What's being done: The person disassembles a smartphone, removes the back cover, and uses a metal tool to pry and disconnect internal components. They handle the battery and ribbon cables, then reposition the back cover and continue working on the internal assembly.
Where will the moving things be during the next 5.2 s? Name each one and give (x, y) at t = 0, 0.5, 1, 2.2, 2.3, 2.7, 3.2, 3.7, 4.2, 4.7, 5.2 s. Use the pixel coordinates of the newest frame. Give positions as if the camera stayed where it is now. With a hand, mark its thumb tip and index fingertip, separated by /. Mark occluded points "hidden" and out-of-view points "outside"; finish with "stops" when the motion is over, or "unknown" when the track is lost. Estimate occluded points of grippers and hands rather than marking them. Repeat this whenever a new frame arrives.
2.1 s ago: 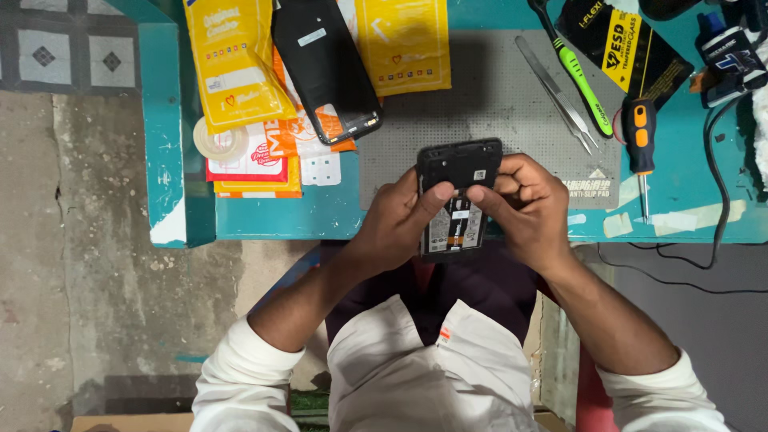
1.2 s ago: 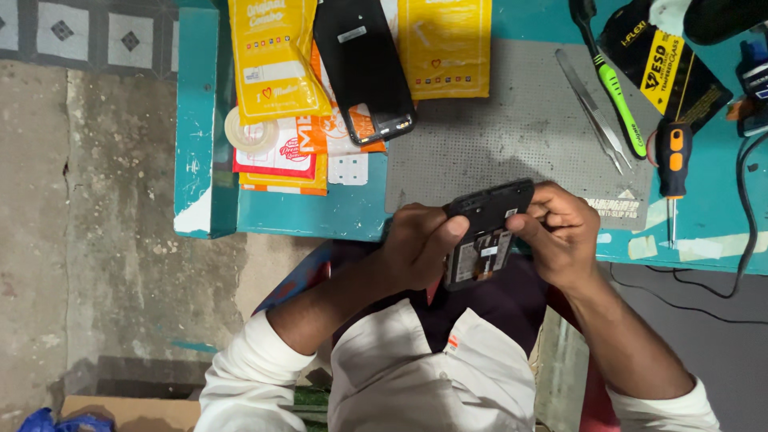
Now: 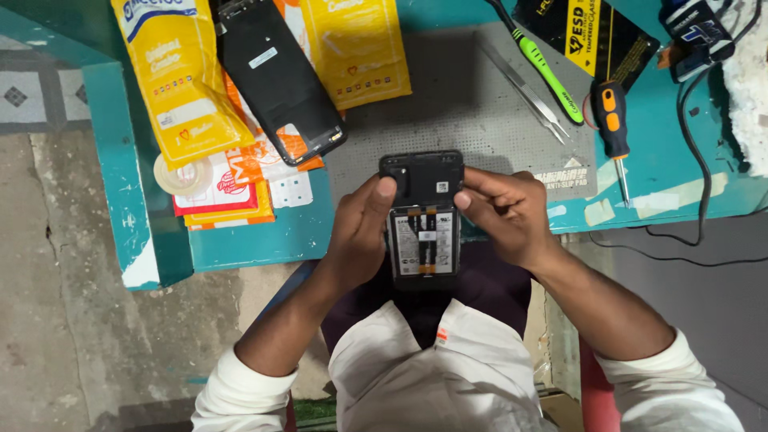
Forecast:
smartphone body with exposed battery: (424, 220) (422, 219) (431, 221) (424, 181) (420, 174) (403, 165) (390, 154) (390, 149) (388, 152) stops
small black motherboard cover plate: (421, 180) (420, 178) (421, 172) (401, 141) (393, 137) (362, 126) (343, 122) (342, 116) (340, 121) (337, 123) (342, 129)
left hand: (385, 180)/(416, 194) (383, 180)/(419, 186) (401, 200)/(424, 173) (373, 179)/(405, 165) (364, 177)/(398, 162) (340, 163)/(370, 142) (329, 160)/(355, 134) (341, 162)/(357, 133) (338, 164)/(353, 128) (335, 166)/(350, 129) (344, 179)/(357, 143)
right hand: (461, 194)/(446, 169) (463, 198)/(447, 167) (465, 184)/(447, 158) (483, 164)/(468, 127) (488, 164)/(471, 125) (479, 180)/(461, 132) (452, 199)/(444, 135) (452, 199)/(453, 133) (462, 197)/(456, 163) (459, 201)/(450, 166) (476, 180)/(445, 174)

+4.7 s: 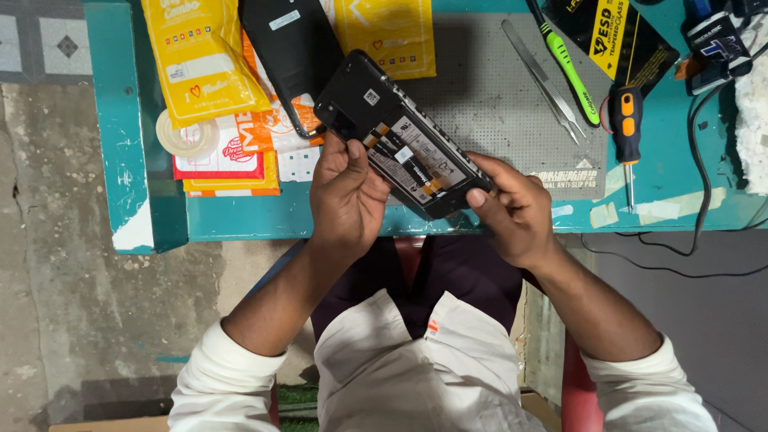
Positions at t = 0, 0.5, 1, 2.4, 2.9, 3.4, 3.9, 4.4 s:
smartphone body with exposed battery: (402, 136) (403, 136) (403, 140) (436, 228) (434, 188) (423, 176) (413, 185) (427, 170)
black phone back cover: (295, 52) (295, 52) (295, 52) (291, 46) (305, 1) (637, 170) (466, 153) (451, 158)
small black motherboard cover plate: (356, 97) (362, 104) (365, 109) hidden hidden (404, 115) hidden hidden
left hand: (352, 141)/(370, 105) (361, 156)/(376, 120) (363, 160)/(380, 129) (423, 192)/(417, 144) (432, 185)/(419, 132) (425, 187)/(419, 124) (400, 187)/(419, 122) (421, 183)/(424, 124)
right hand: (471, 192)/(464, 156) (494, 171)/(461, 163) (488, 169)/(458, 179) (323, 188)/(297, 167) (313, 109)/(287, 102) (585, 78)/outside (395, 94)/(398, 46) (431, 81)/(428, 42)

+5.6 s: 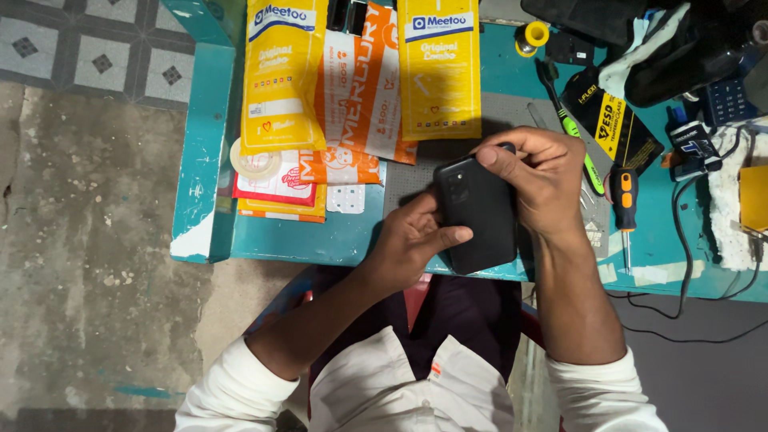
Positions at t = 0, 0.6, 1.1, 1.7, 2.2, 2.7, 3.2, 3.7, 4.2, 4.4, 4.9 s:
smartphone body with exposed battery: (473, 214) (451, 181) (444, 188) (442, 202) (449, 177) (444, 202) (446, 202) (437, 206) (442, 213) (440, 213) (430, 209)
black phone back cover: (476, 211) (452, 179) (443, 186) (439, 205) (445, 199) (450, 194) (449, 198) (438, 204) (445, 209) (453, 203) (461, 176)
left hand: (465, 234)/(471, 201) (440, 196)/(439, 157) (434, 200)/(433, 162) (436, 211)/(423, 159) (425, 193)/(435, 184) (426, 201)/(433, 167) (433, 200)/(440, 163) (471, 251)/(433, 150) (469, 249)/(436, 152) (471, 253)/(442, 153) (447, 250)/(440, 191)
right hand: (483, 151)/(480, 150) (498, 226)/(480, 205) (486, 247)/(481, 213) (492, 244)/(502, 217) (465, 271)/(493, 227) (486, 243)/(496, 225) (486, 245)/(497, 230) (468, 258)/(483, 236) (475, 278)/(476, 226) (496, 254)/(483, 219) (525, 225)/(496, 211)

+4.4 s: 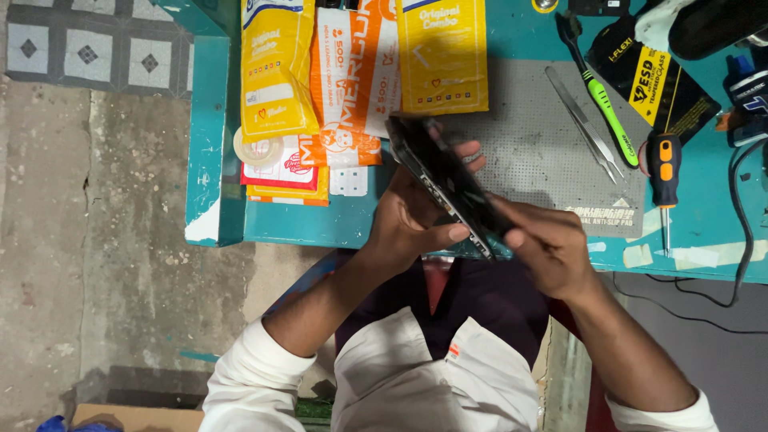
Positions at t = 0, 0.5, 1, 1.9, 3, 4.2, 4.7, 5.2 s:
smartphone body with exposed battery: (438, 192) (431, 188) (419, 178) (441, 186) (455, 192) (459, 202) stops
black phone back cover: (456, 180) (468, 150) (564, 99) (539, 104) (530, 104) stops
metal tweezers: (583, 122) (583, 122) hidden hidden (657, 114) (612, 178) (539, 243) (523, 241)
small black motherboard cover plate: hidden hidden (394, 128) (401, 157) (436, 152) (451, 164) stops
left hand: (466, 234)/(438, 127) (446, 231)/(444, 168) (413, 202)/(431, 122) (438, 207)/(431, 132) (461, 192)/(471, 153) (473, 211)/(486, 170) (461, 211)/(485, 173) (459, 212)/(483, 173)
right hand: (502, 235)/(490, 197) (538, 202)/(510, 187) (615, 149)/(591, 135) (572, 158)/(590, 134) (676, 154)/(670, 145) (608, 191)/(610, 161) (514, 223)/(523, 216) (504, 217)/(505, 211)

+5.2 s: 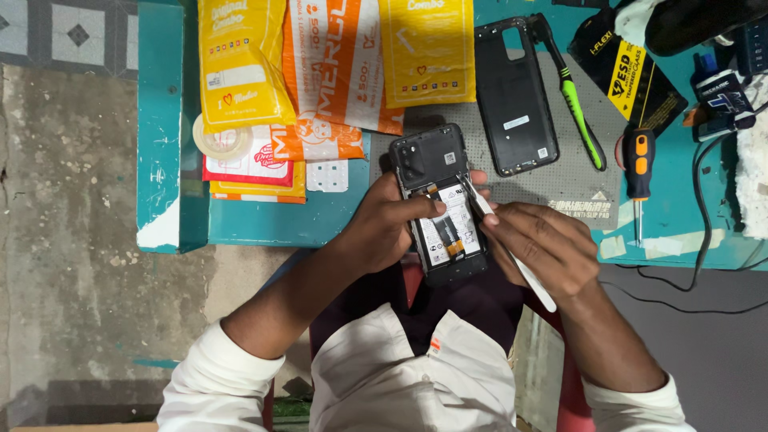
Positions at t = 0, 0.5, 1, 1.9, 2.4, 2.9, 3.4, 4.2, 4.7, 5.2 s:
metal tweezers: (509, 244) (500, 242) (490, 241) (498, 244) (493, 245) (509, 246) (513, 243) (492, 297) (499, 296) (501, 297)
small black motherboard cover plate: (428, 156) (428, 154) (430, 152) (436, 158) (436, 161) (425, 164) (419, 164) (410, 173) stops
left hand: (440, 212)/(465, 169) (442, 209)/(472, 172) (442, 207)/(466, 169) (447, 219)/(477, 175) (449, 221)/(482, 183) (377, 161)/(462, 147) (360, 165)/(452, 144) (369, 197)/(430, 135) (372, 207)/(432, 136) (374, 211)/(432, 136)
right hand: (487, 215)/(490, 211) (490, 217)/(486, 211) (486, 224)/(477, 214) (491, 227)/(487, 215) (488, 233)/(482, 222) (494, 219)/(497, 220) (490, 220)/(503, 210) (467, 272)/(482, 254) stops

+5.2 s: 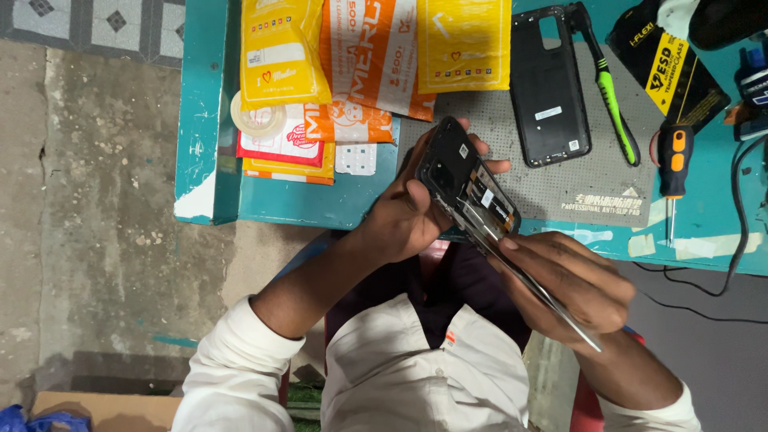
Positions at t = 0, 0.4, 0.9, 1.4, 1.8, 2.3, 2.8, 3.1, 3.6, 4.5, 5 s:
metal tweezers: (528, 274) (548, 291) (493, 304) (523, 270) (630, 240) (659, 125) (679, 97) stops
small black motherboard cover plate: (448, 156) (451, 159) (451, 152) (468, 150) (476, 131) (496, 122) (501, 126) (556, 93) (483, 48) stops
left hand: (408, 188)/(464, 123) (430, 202)/(465, 123) (449, 187)/(456, 123) (445, 177)/(456, 118) (430, 156)/(474, 131) (419, 150)/(482, 119) (405, 149)/(481, 127) (399, 138)/(471, 126) (402, 135)/(475, 123) (401, 123)/(477, 109) (395, 132)/(465, 120)
right hand: (495, 257)/(511, 236) (500, 257)/(520, 231) (482, 260)/(489, 243) (511, 232)/(530, 223) (584, 211)/(607, 184) (657, 108)/(657, 148) (524, 121)/(534, 91) (592, 82)/(600, 54) (578, 147)/(587, 126) (498, 244)/(503, 218) (494, 252)/(499, 228)

